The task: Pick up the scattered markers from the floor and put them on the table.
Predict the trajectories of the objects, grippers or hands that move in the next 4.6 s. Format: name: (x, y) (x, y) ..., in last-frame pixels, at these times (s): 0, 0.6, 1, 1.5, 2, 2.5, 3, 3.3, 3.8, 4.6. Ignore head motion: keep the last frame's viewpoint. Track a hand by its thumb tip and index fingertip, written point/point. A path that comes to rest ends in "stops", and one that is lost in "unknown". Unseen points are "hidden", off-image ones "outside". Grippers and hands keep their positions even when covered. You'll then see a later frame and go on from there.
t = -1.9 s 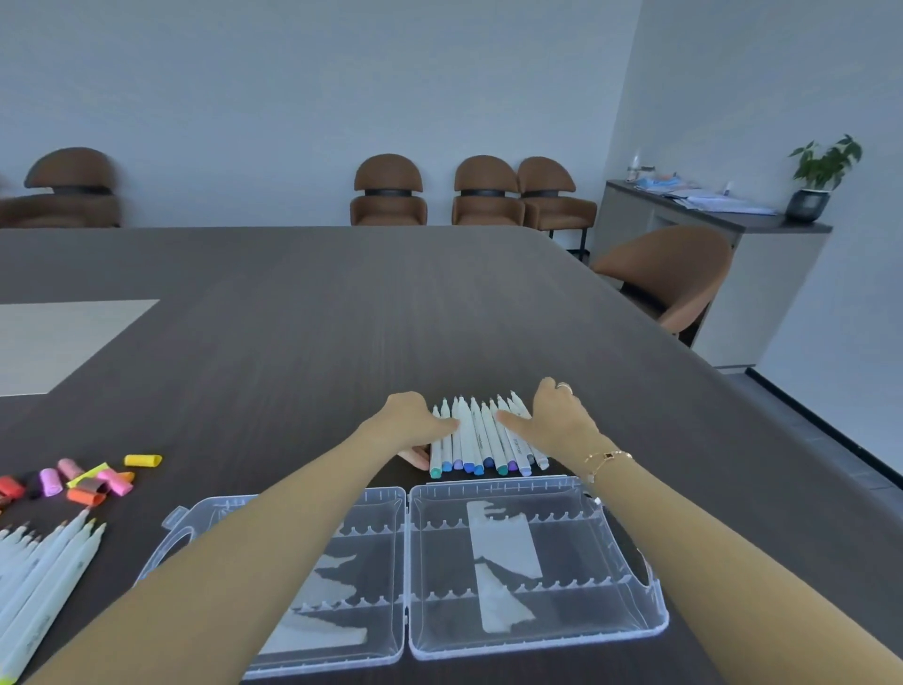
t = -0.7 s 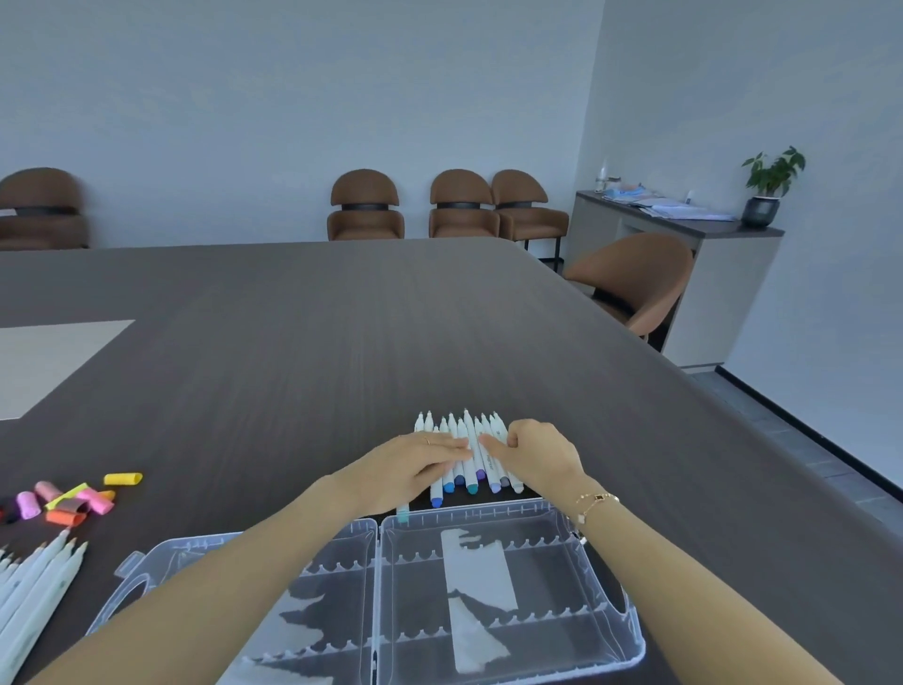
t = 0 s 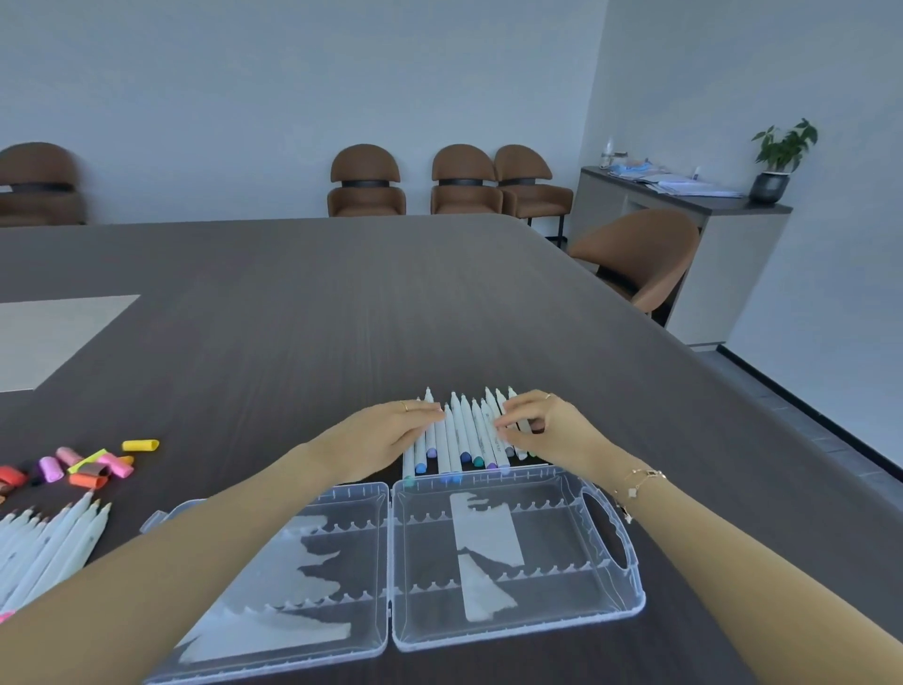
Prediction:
bunch of white markers with cool-colored ends: (466, 434) (469, 440) (477, 439) (485, 445) (563, 539) hidden hidden hidden hidden hidden
left hand: (423, 428)/(448, 410) (393, 441)/(451, 423) (404, 458)/(468, 424) (433, 436)/(474, 416) outside outside outside outside outside outside
right hand: (501, 428)/(490, 422) (540, 436)/(507, 426) (547, 447)/(499, 430) (600, 446)/(563, 434) outside outside outside outside outside outside

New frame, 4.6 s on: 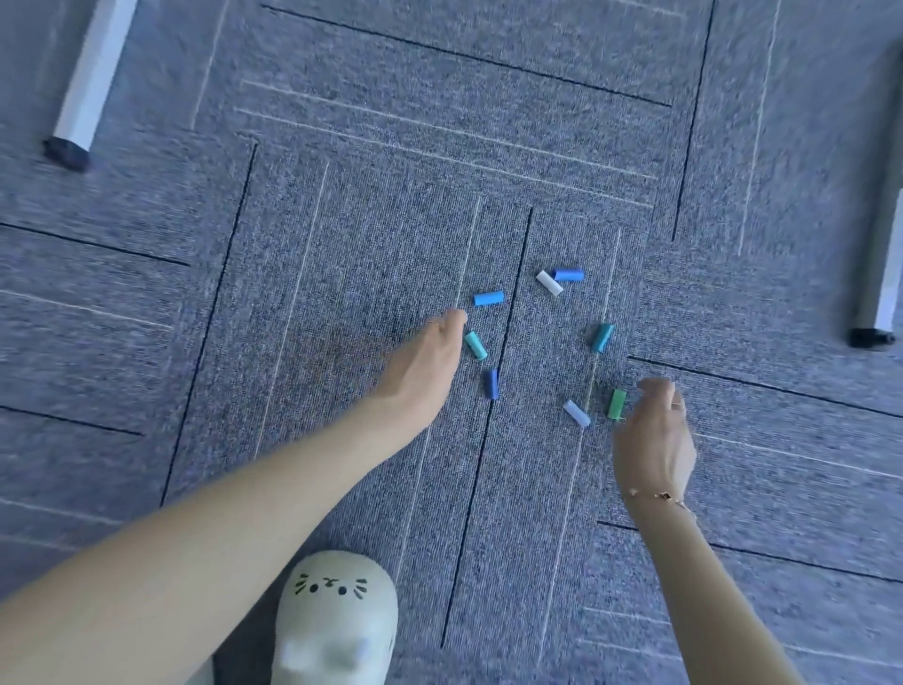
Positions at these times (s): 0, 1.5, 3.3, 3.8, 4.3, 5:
left hand: (453, 344)/(462, 323) (475, 334)/(470, 323) unknown
right hand: (650, 408)/(649, 395) (623, 312)/(638, 325) (535, 396)/(514, 353) outside/(845, 427) unknown

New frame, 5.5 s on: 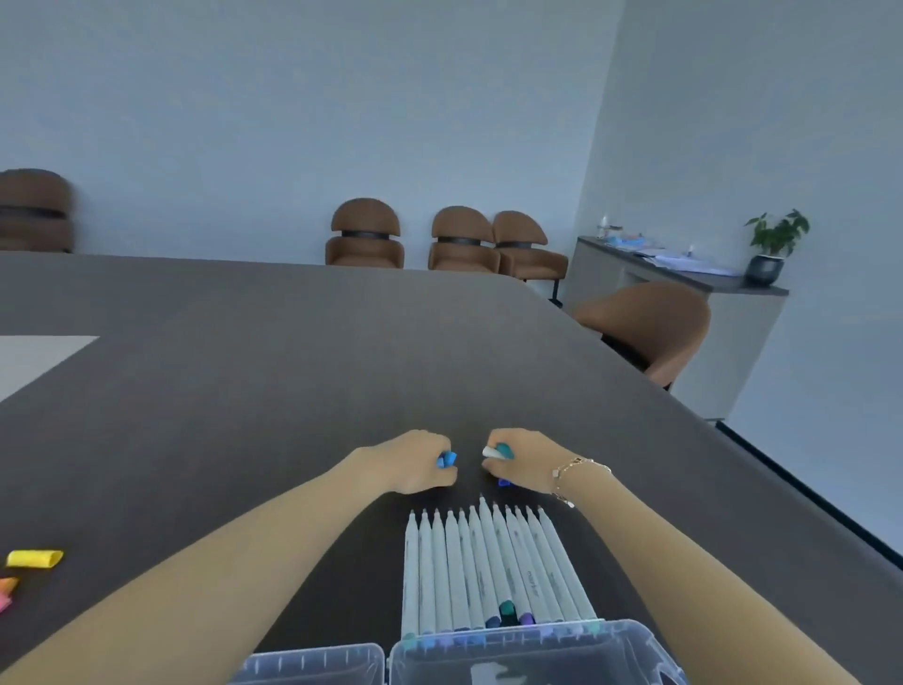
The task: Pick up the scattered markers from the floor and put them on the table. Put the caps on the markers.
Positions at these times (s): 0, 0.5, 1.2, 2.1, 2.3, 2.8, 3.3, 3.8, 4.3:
navy blue cap: hidden (438, 461) (440, 473) (445, 478) stops
pale periwinkle cap: hidden (502, 450) hidden hidden hidden (496, 468) stops
bright blue cap: (447, 459) (460, 470) (462, 490) stops
pale gray cap: (492, 453) (470, 459) (466, 471) stops
royal blue cap: (504, 482) (495, 479) (482, 476) stops
left hand: (457, 469)/(442, 469) (454, 481)/(457, 459) (429, 469)/(444, 458) (220, 498)/(254, 497) outside/(47, 558) outside outside outside outside
right hand: (485, 458)/(491, 456) (479, 467)/(480, 450) (488, 445)/(479, 437) (485, 468)/(470, 465) (446, 462)/(437, 492) (80, 605)/(94, 615) (12, 608)/(28, 615) outside outside

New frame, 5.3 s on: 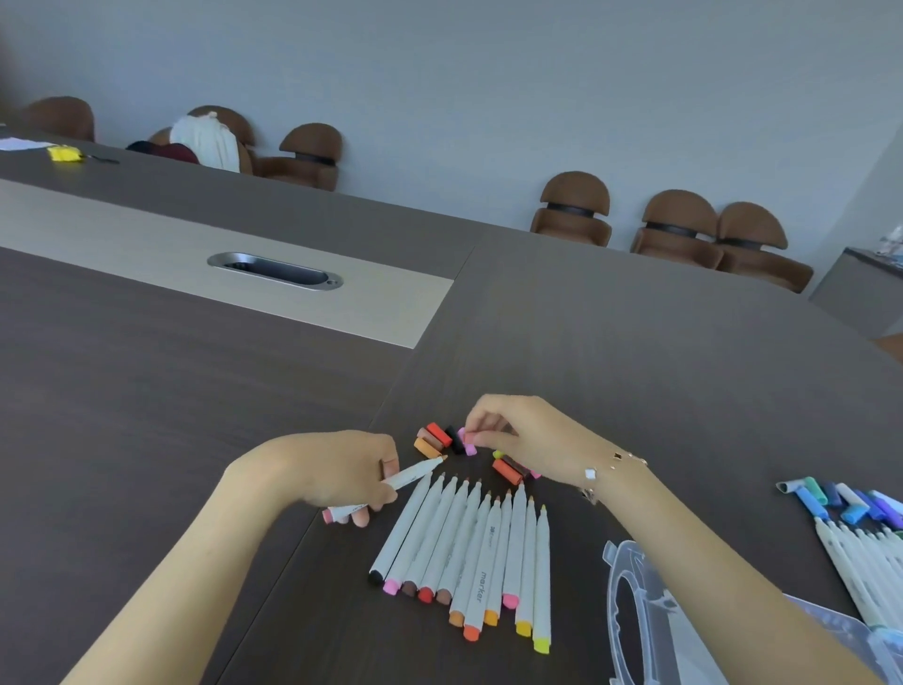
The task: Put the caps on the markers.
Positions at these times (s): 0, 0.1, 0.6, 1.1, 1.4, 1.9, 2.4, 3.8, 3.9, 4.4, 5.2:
white marker with dusty rose end: (387, 487) (386, 485) (395, 482) (379, 500) (369, 499) (402, 532) stops
dusty rose cap: (470, 438) (465, 447) (452, 459) (430, 466) (406, 458) (408, 471) stops
white marker with black end: (401, 530) (401, 530) (401, 530) (401, 530) (401, 530) (404, 530) (406, 533) (398, 498) (388, 483) (379, 500) (380, 498)
black cap: (456, 439) (456, 439) (456, 439) (456, 439) (456, 439) (454, 438) (479, 420) (433, 452) (434, 440) (386, 460) (386, 460)
left hand: (395, 487)/(394, 486) (399, 484)/(398, 480) (407, 474)/(404, 495) (400, 494)/(386, 509) (389, 497)/(356, 506) (404, 508)/(385, 511) (416, 519)/(399, 518) (394, 488)/(387, 497) (385, 475)/(378, 486) (414, 500)/(392, 486) (423, 535)/(401, 544)
right hand: (469, 435)/(466, 437) (462, 446)/(456, 444) (449, 458)/(435, 453) (428, 462)/(412, 458) (525, 434)/(511, 429) (458, 450)/(436, 420) (469, 424)/(458, 403) (441, 433)/(424, 445) (443, 420)/(427, 436) (531, 433)/(521, 430) (496, 434)/(471, 438)

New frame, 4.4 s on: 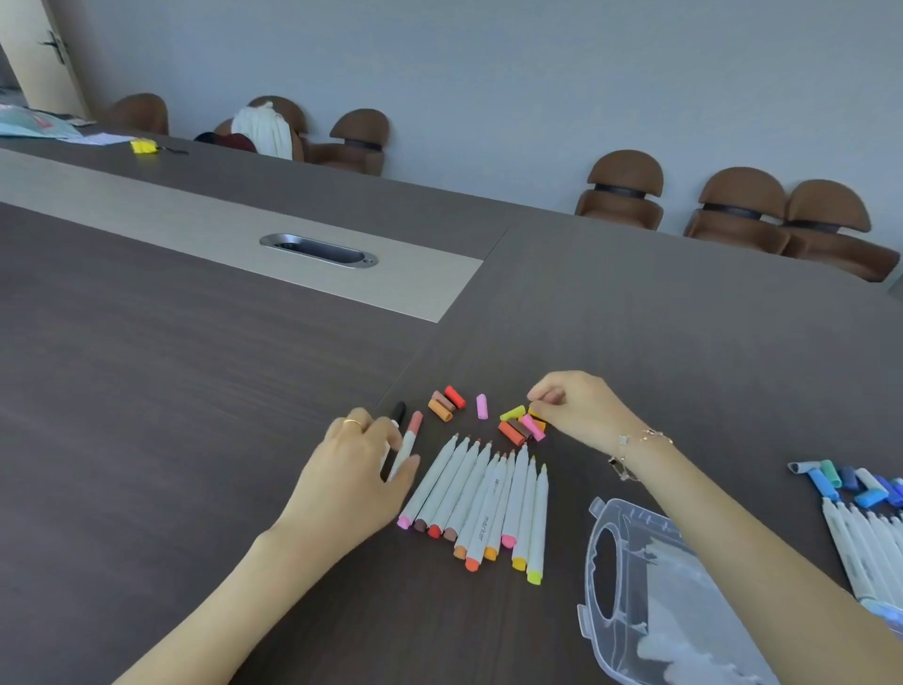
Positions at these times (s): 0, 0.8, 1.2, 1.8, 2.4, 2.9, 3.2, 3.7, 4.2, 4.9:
white marker with orchid pink end: (429, 482) (425, 466) (404, 460) (418, 465) (416, 460) (424, 458) (420, 458) (428, 467) (430, 447) (430, 447)
orchid pink cap: (481, 407) (482, 407) (491, 405) (475, 418) (478, 413) (469, 417) (454, 411) (455, 433) stops
white marker with dark brown end: (443, 484) (443, 484) (443, 484) (443, 484) (443, 484) (443, 484) (443, 484) (443, 484) (446, 474) (434, 454)
dark brown cap: (518, 428) (518, 428) (518, 428) (518, 428) (518, 428) (518, 428) (518, 428) (518, 428) (518, 428) (500, 422)
left hand: (419, 446)/(402, 435) (424, 474)/(406, 482) (402, 462)/(399, 494) (411, 469)/(414, 465) (411, 465)/(413, 467) (417, 461)/(424, 477) (418, 470)/(430, 476) (423, 459)/(404, 446) (446, 468)/(431, 477) (432, 458)/(416, 469)
right hand: (535, 399)/(527, 397) (503, 399)/(480, 402) (486, 401)/(488, 401) (475, 401)/(468, 408) (478, 402)/(473, 402) (467, 395)/(463, 416) (454, 383)/(458, 400) (534, 383)/(515, 394) (536, 404)/(523, 406) (516, 422)/(517, 417)

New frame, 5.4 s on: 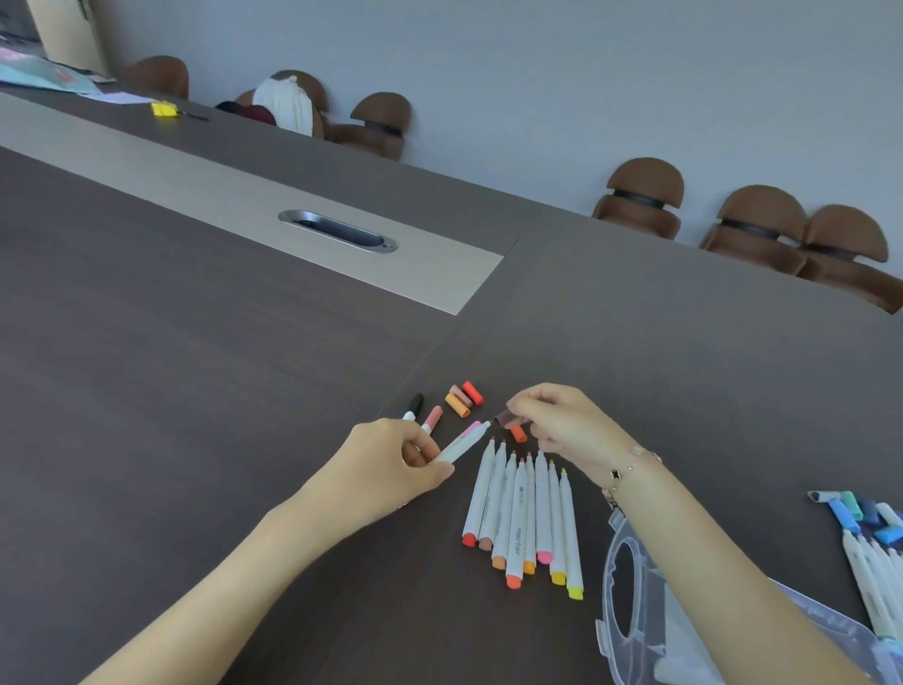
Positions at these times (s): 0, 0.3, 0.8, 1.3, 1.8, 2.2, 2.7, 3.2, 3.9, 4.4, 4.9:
white marker with dark brown end: (450, 453) (456, 461) (441, 460) (426, 457) (426, 457) (426, 457) (426, 457) (426, 457) (426, 457) (426, 457) hidden
dark brown cap: (506, 418) (496, 429) (461, 424) (476, 435) (476, 435) (476, 435) (476, 435) (476, 435) (476, 435) (476, 435) hidden
white marker with red end: (480, 493) (480, 493) (480, 493) (479, 486) (454, 458) (463, 456) (469, 456) (465, 448) (463, 465) stops
red cap: (473, 393) (473, 393) (473, 393) (473, 389) (545, 418) (528, 429) (527, 436) (512, 423) (484, 444) stops
white marker with light brown end: (494, 496) (494, 496) (494, 496) (494, 496) (494, 496) (494, 496) (494, 496) (494, 496) (492, 494) (467, 491) (460, 469)
light brown cap: (461, 397) (461, 397) (461, 397) (461, 397) (461, 397) (461, 397) (461, 397) (461, 397) (465, 397) (488, 407) (513, 422)
left hand: (453, 457)/(443, 461) (459, 455)/(452, 456) (449, 460)/(425, 474) (482, 492)/(469, 487) (441, 448)/(434, 448) (448, 443)/(440, 444) (452, 445)/(449, 438) (454, 439)/(451, 447) (508, 511)/(518, 485) (457, 489)/(453, 470) (454, 478)/(450, 458)
right hand: (512, 403)/(502, 406) (499, 413)/(493, 418) (523, 368)/(517, 383) (472, 384)/(472, 383) (544, 409)/(536, 412) (530, 422)/(517, 424) (530, 428)/(513, 425) (512, 416)/(497, 416) (480, 394)/(461, 393) (484, 403)/(484, 402) (515, 400)/(511, 404)

